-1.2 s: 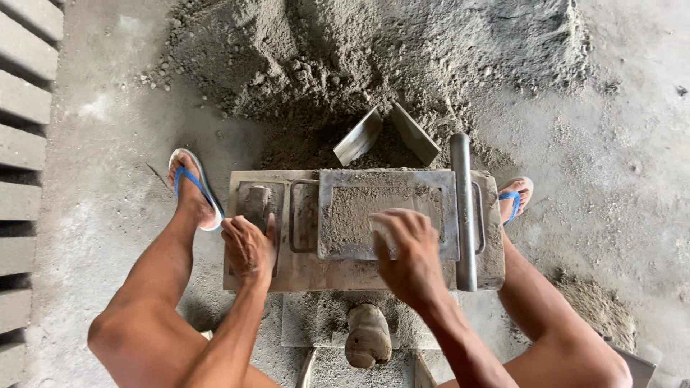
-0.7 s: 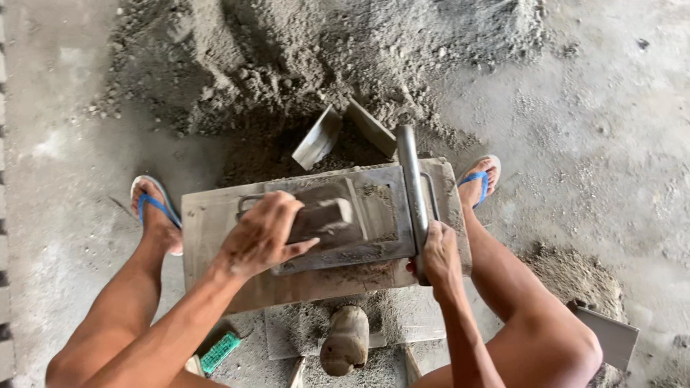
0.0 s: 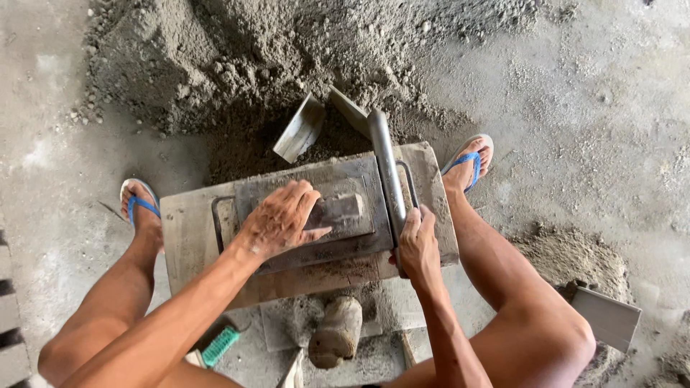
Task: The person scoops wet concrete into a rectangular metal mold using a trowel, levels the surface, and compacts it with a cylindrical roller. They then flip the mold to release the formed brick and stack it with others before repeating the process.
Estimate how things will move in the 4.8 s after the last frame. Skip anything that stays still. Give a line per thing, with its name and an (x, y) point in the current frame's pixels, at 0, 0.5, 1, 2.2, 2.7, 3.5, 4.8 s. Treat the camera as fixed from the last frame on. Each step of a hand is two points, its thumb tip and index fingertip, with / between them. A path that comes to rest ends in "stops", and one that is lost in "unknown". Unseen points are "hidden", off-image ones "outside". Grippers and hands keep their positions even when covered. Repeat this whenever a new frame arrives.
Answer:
cylindrical metal roller: (391, 194) (406, 244) (308, 276) (325, 254) (333, 269) (376, 266) (421, 207)
metal press lid with raised grip: (320, 214) (317, 202) (304, 223) (306, 218) (308, 215) (309, 214) (320, 211)
left hand: (329, 236)/(315, 204) (344, 232)/(325, 187) (298, 258)/(272, 198) (300, 260)/(279, 200) (289, 247)/(276, 198) (277, 229)/(257, 190) (223, 237)/(240, 251)
right hand: (418, 213)/(418, 214) (404, 219)/(416, 204) (281, 233)/(294, 260) (306, 242)/(317, 259) (313, 235)/(319, 259) (366, 236)/(361, 265) (365, 127)/(362, 129)

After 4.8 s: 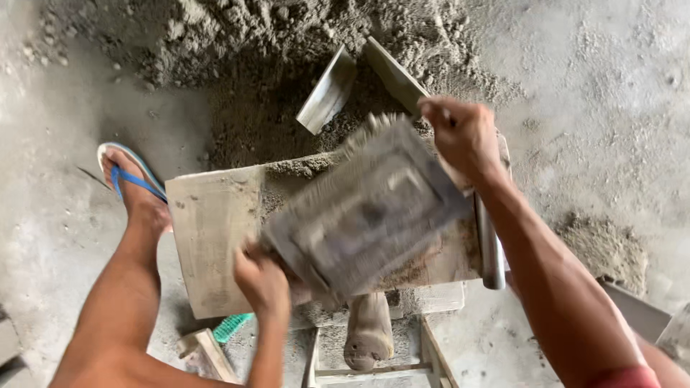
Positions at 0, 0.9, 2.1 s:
metal press lid with raised grip: (364, 212) (380, 378) (378, 387)
rectangular metal mold with handles: (364, 213) (380, 366) (381, 368)
left hand: (246, 239)/(265, 253) (279, 336)/(283, 350) outside
right hand: (432, 112)/(425, 113) (495, 322)/(476, 332) outside

